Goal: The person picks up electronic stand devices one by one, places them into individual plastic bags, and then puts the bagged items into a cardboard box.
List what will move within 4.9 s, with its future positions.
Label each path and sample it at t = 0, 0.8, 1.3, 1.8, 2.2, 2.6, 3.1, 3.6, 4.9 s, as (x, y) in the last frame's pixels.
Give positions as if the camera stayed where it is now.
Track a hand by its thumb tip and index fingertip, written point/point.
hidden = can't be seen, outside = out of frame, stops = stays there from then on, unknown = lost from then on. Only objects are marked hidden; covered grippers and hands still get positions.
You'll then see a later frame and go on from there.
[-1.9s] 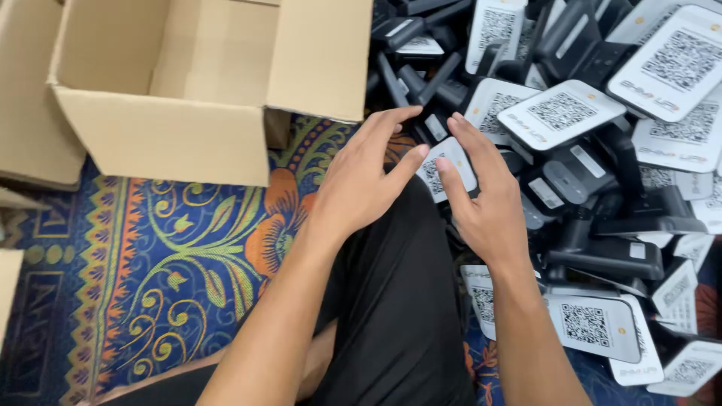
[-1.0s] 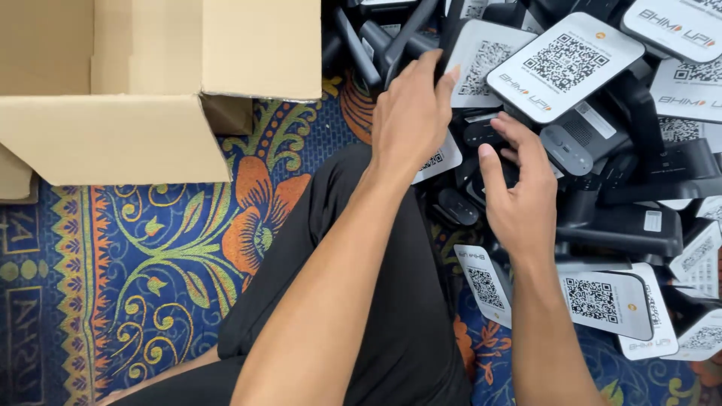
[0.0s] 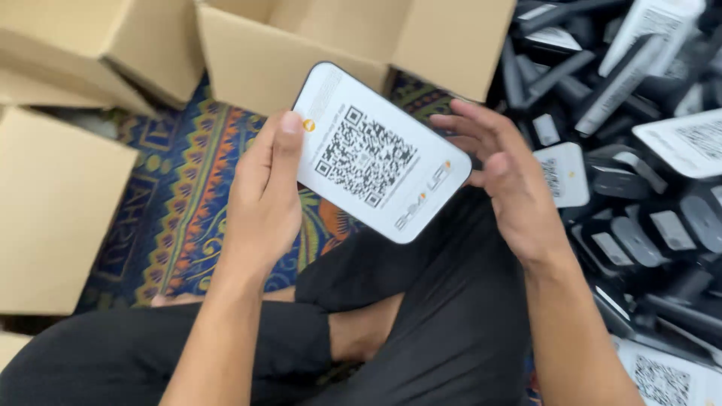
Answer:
QR code stand device: (375, 155) (195, 253) (207, 253) (221, 232) (258, 244) (258, 240) (245, 188) (248, 180) (243, 214)
clear plastic bag: hidden outside outside outside (73, 292) (162, 246) (191, 222) (160, 227) (178, 258)
left hand: (292, 121)/(322, 125) (56, 309)/(60, 275) outside outside (46, 196)/(83, 163) (146, 180)/(171, 167) (189, 262)/(158, 217) (158, 223)/(153, 217) (199, 230)/(211, 221)
right hand: (498, 159)/(459, 107) (237, 254)/(233, 227) (239, 253)/(240, 232) (251, 234)/(252, 218) (290, 241)/(272, 220) (291, 228)/(273, 221) (281, 184)/(266, 181) (283, 185)/(272, 185) (274, 221)/(272, 209)

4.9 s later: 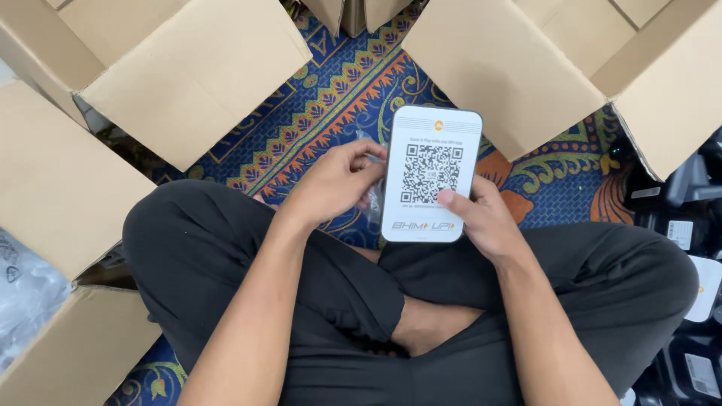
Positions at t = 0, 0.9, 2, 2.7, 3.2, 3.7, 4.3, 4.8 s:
QR code stand device: (430, 175) (423, 157) (432, 181) (421, 155) (421, 159) (420, 166) (411, 174) (425, 170)
clear plastic bag: (371, 186) (368, 132) (387, 107) (399, 104) (414, 165) (416, 160) (410, 154) (414, 150)
left hand: (387, 169)/(391, 166) (380, 181)/(383, 153) (405, 190)/(398, 160) (393, 168)/(382, 143) (388, 174)/(385, 145) (380, 180)/(384, 147) (362, 161)/(360, 154) (378, 180)/(366, 191)
right hand: (443, 194)/(432, 180) (427, 187)/(427, 156) (449, 180)/(443, 167) (431, 185)/(429, 178) (454, 168)/(449, 184) (452, 169)/(450, 181) (426, 191)/(440, 173) (432, 184)/(453, 172)

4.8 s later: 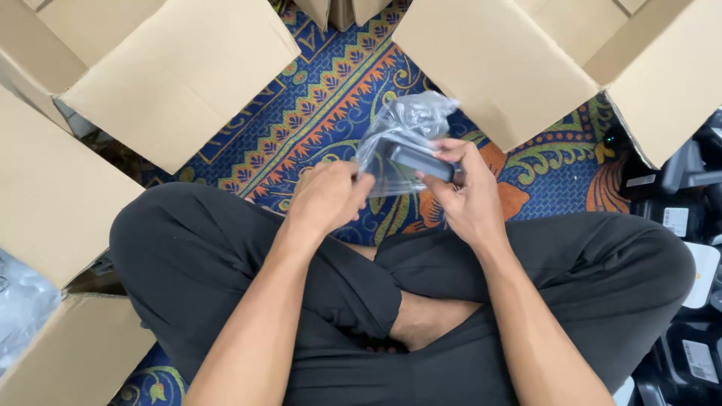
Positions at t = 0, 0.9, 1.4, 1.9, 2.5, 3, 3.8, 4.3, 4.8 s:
QR code stand device: (415, 160) (403, 161) (389, 181) (389, 181) (389, 181) (389, 181) (384, 190) (400, 192) (655, 91)
clear plastic bag: (404, 141) (419, 157) (416, 154) (408, 152) (410, 151) (394, 170) (382, 195) (395, 199) (601, 106)
left hand: (368, 173)/(357, 184) (368, 155)/(371, 181) (349, 137)/(346, 154) (372, 135)/(360, 146) (385, 140)/(383, 148) (357, 144)/(357, 120) (382, 190)/(374, 169) (396, 191)/(393, 165) (628, 92)/(641, 39)
right hand: (423, 175)/(444, 161) (470, 152)/(482, 142) (499, 143)/(500, 121) (432, 169)/(429, 162) (436, 159)/(428, 156) (427, 152)/(432, 170) (399, 195)/(404, 171) (411, 203)/(412, 172) (620, 128)/(647, 79)

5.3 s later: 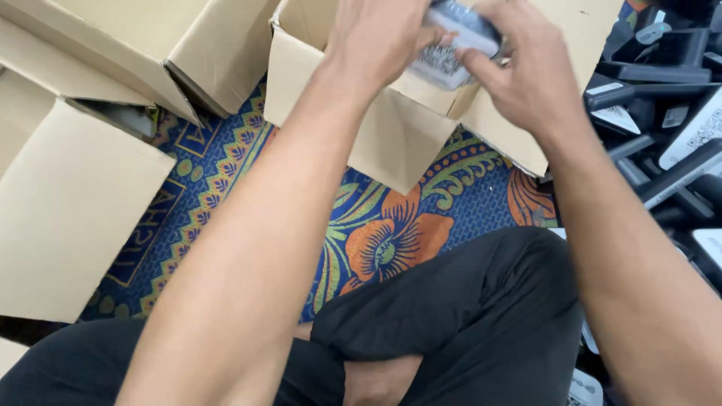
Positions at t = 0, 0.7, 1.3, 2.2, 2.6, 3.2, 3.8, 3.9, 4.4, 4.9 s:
QR code stand device: (451, 45) (425, 92) (430, 84) (427, 90) (426, 87) stops
clear plastic bag: (449, 50) (424, 94) (429, 85) (427, 90) (426, 87) (420, 78) stops
left hand: (451, 37)/(440, 2) (402, 87)/(418, 80) (417, 71)/(417, 53) (401, 73)/(404, 70) (408, 65)/(414, 37) (405, 54)/(412, 18) (364, 173)/(353, 117) (346, 202)/(333, 148) (266, 279)/(242, 234) (307, 277)/(274, 221)
right hand: (466, 57)/(478, 21) (434, 113)/(442, 104) (442, 99)/(444, 69) (434, 92)/(437, 68) (429, 92)/(433, 68) (434, 65)/(438, 35) (391, 160)/(403, 105) (375, 187)/(384, 132) (301, 272)/(300, 227) (332, 280)/(339, 231)

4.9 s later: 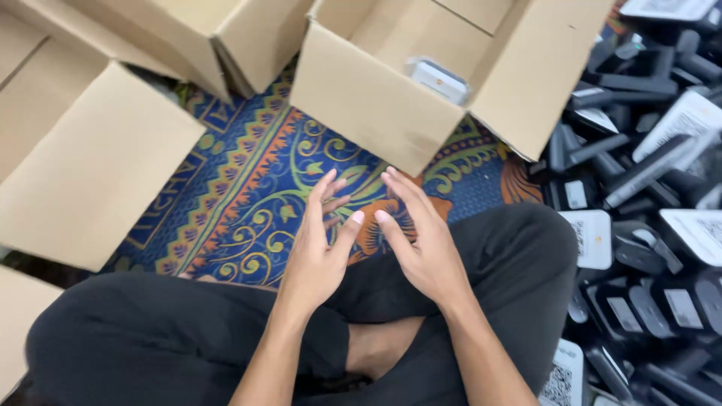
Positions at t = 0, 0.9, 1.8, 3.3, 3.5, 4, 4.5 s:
QR code stand device: (585, 239) (590, 227) (565, 235) (591, 210) (591, 199) (621, 205) (665, 207)
left hand: (359, 215)/(329, 170) (612, 207)/(625, 187) (607, 204)/(600, 201) (606, 192)/(578, 185) (579, 188)/(564, 180) (610, 184)/(601, 169) (652, 193)/(628, 183)
right hand: (381, 218)/(387, 178) (597, 261)/(626, 257) (588, 244)/(594, 245) (653, 226)/(637, 218) (653, 211)/(647, 210) (694, 226)/(670, 220) outside/(714, 203)

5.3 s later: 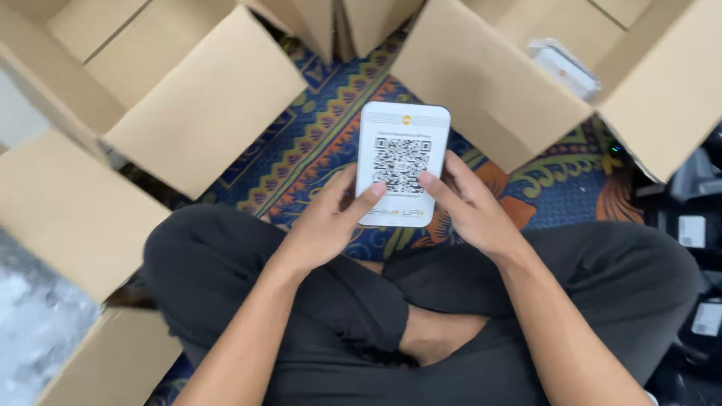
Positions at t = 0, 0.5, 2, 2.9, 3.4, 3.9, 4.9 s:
QR code stand device: (402, 165) (398, 173) (300, 208) stops
clear plastic bag: hidden hidden hidden outside outside (49, 239) (380, 140)
left hand: (379, 187)/(382, 176) (328, 200)/(321, 179) (107, 283)/(70, 254) outside outside (64, 321)/outside (319, 177)/(288, 176)
right hand: (425, 177)/(412, 156) (406, 184)/(401, 171) (257, 204)/(243, 158) (11, 360)/outside (33, 339)/(34, 330) (93, 232)/(85, 221) (470, 151)/(474, 133)

